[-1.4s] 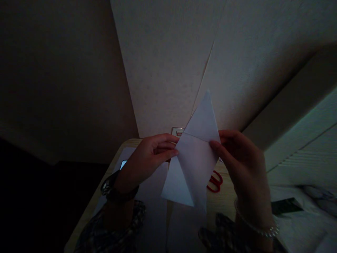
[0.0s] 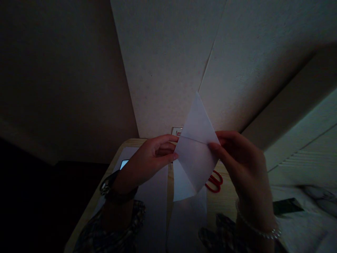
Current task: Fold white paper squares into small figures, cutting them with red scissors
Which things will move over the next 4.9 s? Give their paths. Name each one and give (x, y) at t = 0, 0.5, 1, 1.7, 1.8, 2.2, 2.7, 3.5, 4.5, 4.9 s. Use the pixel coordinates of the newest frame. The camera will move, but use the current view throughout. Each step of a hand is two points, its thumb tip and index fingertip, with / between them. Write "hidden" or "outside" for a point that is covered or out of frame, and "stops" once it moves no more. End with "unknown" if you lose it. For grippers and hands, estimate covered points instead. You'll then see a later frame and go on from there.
folded white paper sheet: (195, 149) (197, 155) (198, 173) (193, 170) (193, 169) (190, 164) (195, 156) (191, 166) (189, 158) (188, 159)
left hand: (187, 158)/(186, 147) (187, 151)/(183, 149) (187, 156)/(181, 142) (181, 136)/(177, 148) (182, 135)/(174, 144) (183, 147)/(178, 138) (192, 160)/(189, 141) (187, 159)/(192, 156) (186, 154)/(182, 142) (189, 157)/(183, 145)
right hand: (208, 142)/(209, 138) (209, 143)/(208, 144) (211, 145)/(207, 145) (216, 150)/(205, 147) (217, 150)/(204, 147) (214, 152)/(198, 147) (199, 143)/(201, 153) (200, 148)/(202, 155) (201, 153)/(200, 145) (200, 154)/(199, 145)

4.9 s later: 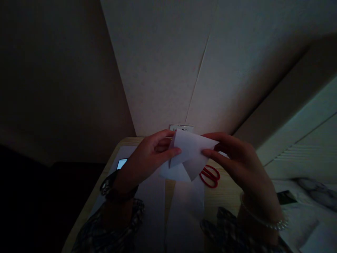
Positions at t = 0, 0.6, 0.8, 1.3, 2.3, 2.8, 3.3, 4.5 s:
folded white paper sheet: (187, 155) (188, 161) (197, 163) (198, 172) (192, 156) (198, 155) (174, 128) (197, 149)
left hand: (188, 152)/(181, 140) (187, 152)/(186, 153) (187, 159)/(183, 160) (194, 150)/(197, 147) (168, 128)/(168, 131) (184, 152)/(183, 153) (168, 124)/(164, 125) (181, 132)/(179, 121)
right hand: (199, 149)/(197, 140) (196, 156)/(199, 136) (198, 151)/(213, 138) (195, 150)/(201, 155) (215, 141)/(216, 145) (223, 139)/(219, 139) (207, 148)/(201, 139) (209, 138)/(198, 139)

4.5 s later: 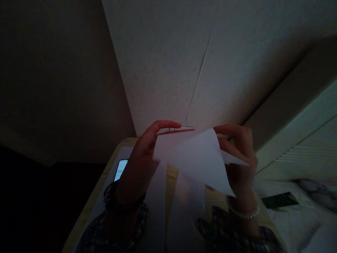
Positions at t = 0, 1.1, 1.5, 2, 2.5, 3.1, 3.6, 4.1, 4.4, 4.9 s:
folded white paper sheet: (197, 155) (192, 109) (187, 117) (196, 121) (200, 130) (199, 127) (198, 127) (198, 126) (202, 123) (201, 121)
left hand: (182, 140)/(180, 128) (183, 139)/(178, 127) (184, 139)/(180, 129) (188, 145)/(183, 129) (189, 152)/(191, 141) (178, 132)/(176, 136) (162, 123)/(165, 131) (161, 123)/(162, 127) (169, 123)/(166, 124) (183, 135)/(178, 131)
right hand: (208, 144)/(198, 145) (196, 140)/(194, 147) (196, 141)/(208, 123) (201, 141)/(206, 147) (204, 139)/(208, 147) (202, 140)/(206, 151) (202, 140)/(203, 157) (202, 140)/(202, 155) (207, 136)/(206, 153) (205, 136)/(203, 153)

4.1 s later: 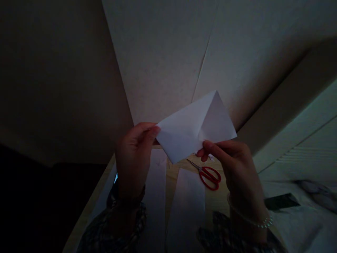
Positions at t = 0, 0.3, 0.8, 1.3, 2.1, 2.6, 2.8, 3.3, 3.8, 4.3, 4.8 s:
folded white paper sheet: (196, 128) (200, 125) (199, 124) (204, 123) (195, 120) (199, 125) (200, 125) (204, 124) (205, 122) (208, 120) (201, 118)
left hand: (160, 125)/(161, 129) (168, 126)/(165, 126) (182, 137)/(177, 133) (189, 151)/(183, 139) (186, 136)/(178, 128) (159, 125)/(154, 131) (158, 123)/(155, 132) (164, 126)/(163, 130) (174, 136)/(169, 143) (182, 148)/(174, 151) (185, 137)/(178, 131)
right hand: (200, 141)/(200, 157) (205, 138)/(204, 155) (203, 138)/(201, 154) (207, 137)/(204, 154) (198, 138)/(198, 158) (202, 140)/(204, 161) (203, 140)/(205, 161) (207, 137)/(208, 159) (208, 137)/(209, 160) (209, 136)/(209, 157) (204, 137)/(205, 160)

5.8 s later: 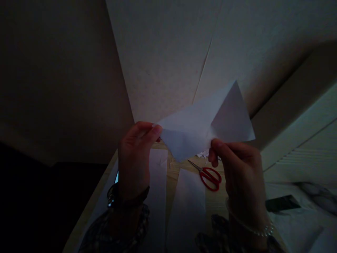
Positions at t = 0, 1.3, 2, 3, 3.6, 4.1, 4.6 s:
folded white paper sheet: (209, 124) (191, 120) (191, 119) (189, 119) (188, 119) (189, 119) (190, 121)
left hand: (164, 124)/(159, 128) (174, 122)/(161, 122) (185, 132)/(170, 123) (192, 134)/(182, 127) (191, 133)/(177, 123) (189, 132)/(176, 124) (181, 127)/(170, 115)
right hand: (209, 139)/(212, 163) (204, 136)/(209, 155) (200, 138)/(205, 150) (197, 140)/(201, 149) (197, 142)/(201, 150) (196, 142)/(201, 150) (200, 143)/(203, 150)

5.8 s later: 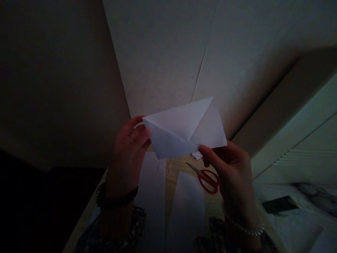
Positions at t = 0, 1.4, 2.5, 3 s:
folded white paper sheet: (186, 129) (176, 123) (171, 117) (175, 118)
red-handled scissors: (204, 177) (204, 177) (209, 172) (254, 136)
left hand: (152, 127)/(146, 119) (168, 138)/(161, 135) (164, 132)/(155, 128) (164, 135)/(153, 131)
right hand: (196, 145)/(200, 155) (205, 144)/(201, 150) (203, 173)/(203, 171) (216, 141)/(216, 137)

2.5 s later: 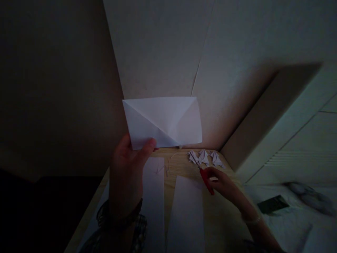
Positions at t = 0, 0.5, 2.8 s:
folded white paper sheet: (163, 123) (166, 124) (156, 123)
red-handled scissors: (204, 174) (233, 138) hidden
left hand: (157, 137)/(149, 133) (157, 139)/(147, 136) (169, 142)/(166, 150)
right hand: (198, 175)/(199, 173) (203, 144)/(204, 140) unknown

